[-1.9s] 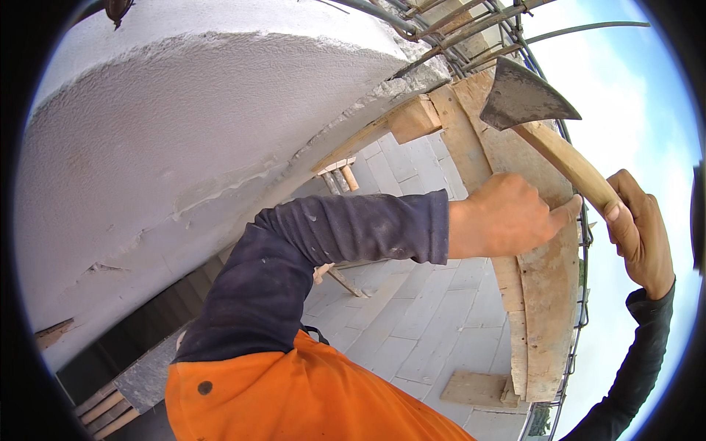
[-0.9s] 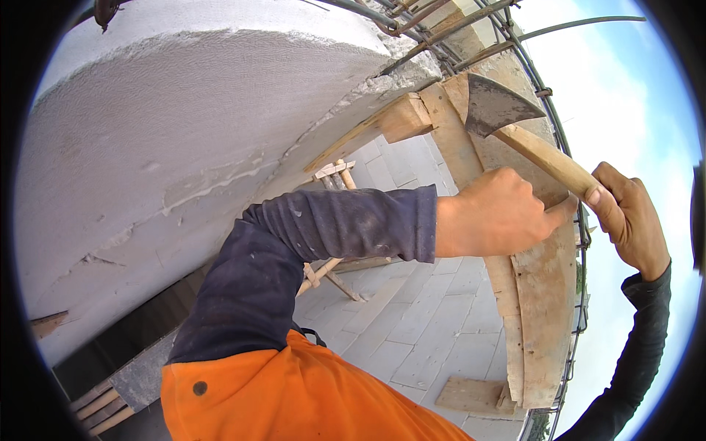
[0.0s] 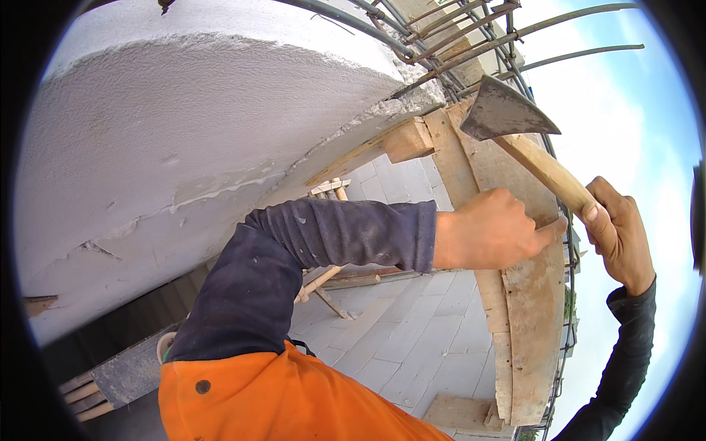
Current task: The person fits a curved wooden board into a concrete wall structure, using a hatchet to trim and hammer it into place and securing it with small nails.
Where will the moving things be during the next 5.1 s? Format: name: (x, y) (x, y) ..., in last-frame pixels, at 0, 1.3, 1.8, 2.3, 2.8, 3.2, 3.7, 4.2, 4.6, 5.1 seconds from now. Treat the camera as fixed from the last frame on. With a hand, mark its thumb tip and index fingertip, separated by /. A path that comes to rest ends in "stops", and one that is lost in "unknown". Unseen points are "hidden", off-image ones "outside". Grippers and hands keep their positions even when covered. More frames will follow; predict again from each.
hatchet with wooden handle: (527, 152) (583, 99) (519, 155) (503, 149) (522, 356) (504, 436) (430, 360) (408, 366) (410, 383) (400, 366)
small nail: hidden hidden hidden hidden hidden hidden hidden hidden (361, 371) (449, 288)
left hand: (519, 238)/(552, 214) (519, 234)/(554, 213) (517, 237)/(554, 215) (520, 235)/(556, 214) (539, 243)/(556, 221) (435, 329)/(449, 323) (394, 340)/(401, 323) (377, 355)/(380, 339) (360, 371)/(360, 373) (452, 300)/(454, 291)
right hand: (593, 198)/(591, 214) (626, 183)/(607, 199) (580, 194)/(602, 207) (572, 198)/(602, 200) unknown

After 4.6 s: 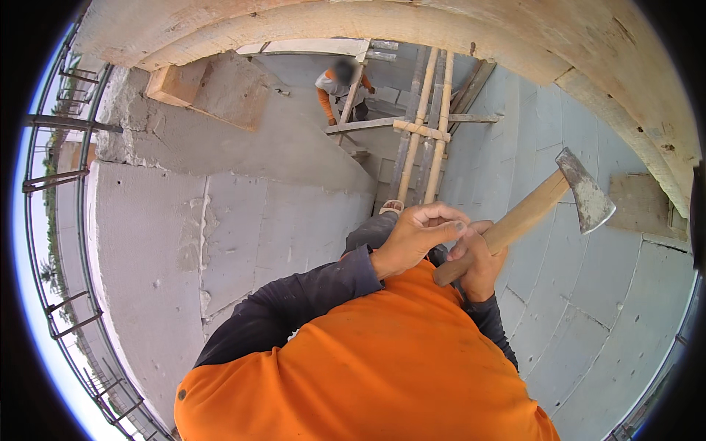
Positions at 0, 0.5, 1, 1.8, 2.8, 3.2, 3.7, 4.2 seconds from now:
hatchet with wooden handle: (537, 205) (518, 182) (581, 218) (647, 322) (557, 129) (599, 169) (623, 161) (586, 141)
small nail: (461, 225) (326, 121) hidden hidden (493, 9) (500, 5) hidden hidden
left hand: (458, 227)/(463, 226) (364, 121)/(357, 103) (425, 31)/(427, 9) (425, 16)/outside (464, 24)/(460, 3) (472, 22)/(464, 8) (455, 40)/(424, 13) (390, 12)/outside
right hand: (470, 228)/(466, 233) (479, 219)/(479, 208) (530, 261)/(528, 213) (590, 334)/(609, 264) (506, 232)/(542, 182) (514, 260)/(557, 198) (543, 256)/(572, 200) (525, 232)/(553, 191)

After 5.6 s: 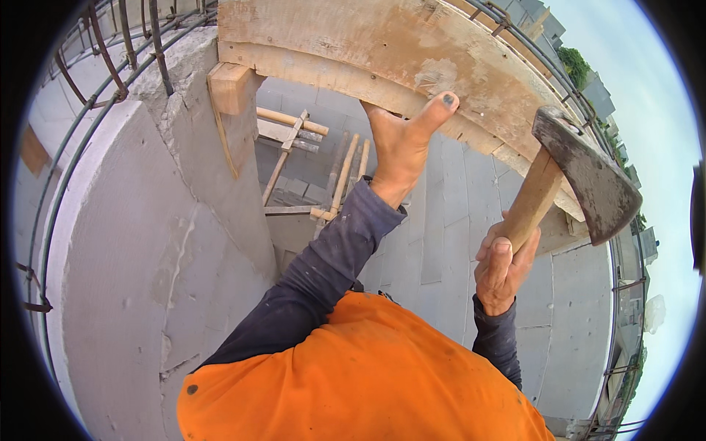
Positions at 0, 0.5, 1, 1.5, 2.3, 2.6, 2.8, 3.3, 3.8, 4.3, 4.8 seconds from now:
hatchet with wooden handle: (547, 182) (594, 260) (540, 214) (510, 175) (553, 192) (556, 195) (566, 214) (554, 222) (551, 229) (433, 253) (408, 240)
left hand: (452, 102)/(408, 70) (451, 103)/(403, 69) (453, 103)/(405, 70) (455, 102)/(405, 65) (501, 64)/(480, 46) (496, 43)/(475, 28) (499, 44)/(479, 32) (440, 20)/(437, 10) (406, 1)/outside (388, 12)/(376, 12) (398, 10)/(392, 5)
right hand: (505, 239)/(508, 217) (504, 258)/(513, 224) (488, 241)/(504, 220) (483, 228)/(493, 220) (527, 228)/(505, 210) (532, 236)/(508, 215) (532, 249)/(509, 226) (525, 255)/(504, 233) (532, 248)/(508, 231) (418, 267)/(421, 266) (402, 261)/(408, 259)

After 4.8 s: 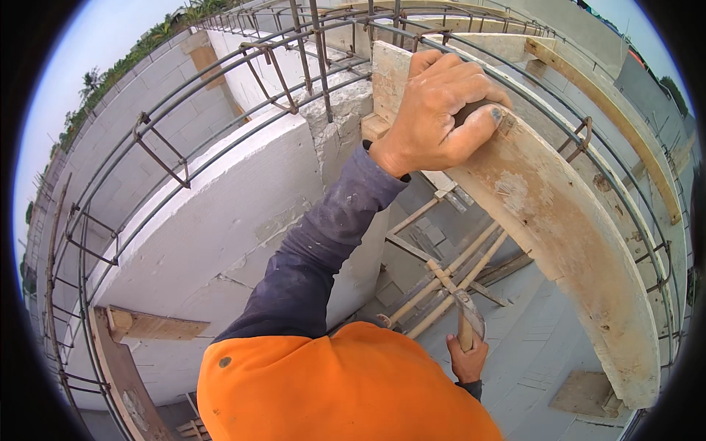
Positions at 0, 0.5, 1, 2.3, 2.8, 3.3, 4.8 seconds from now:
hatchet with wooden handle: (468, 323) (478, 332) (461, 365) (445, 426) (444, 418) (395, 440) (391, 406)
left hand: (494, 117)/(496, 109) (516, 103)/(504, 101) (511, 275)/(519, 247) (596, 351)/(595, 359) (596, 349)/(583, 354) (599, 340)/(583, 342) (420, 251)/(435, 265)
right hand: (451, 336)/(457, 339) (453, 347)/(459, 351) (448, 371)/(453, 370) (456, 412)/(446, 412) (456, 406)/(448, 406) (414, 432)/(401, 427) (396, 400)/(393, 401)

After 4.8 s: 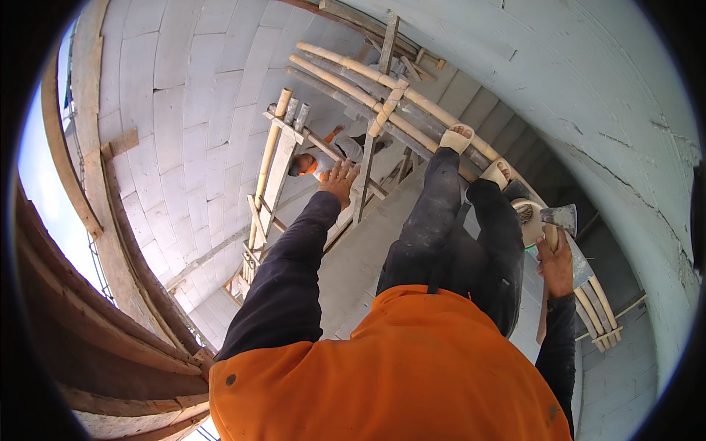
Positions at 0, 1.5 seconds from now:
hatchet with wooden handle: (550, 243) (542, 290)
left hand: (345, 196)/(357, 168) (243, 132)/(262, 117)
right hand: (541, 239)/(544, 232) (563, 265)/(555, 259)

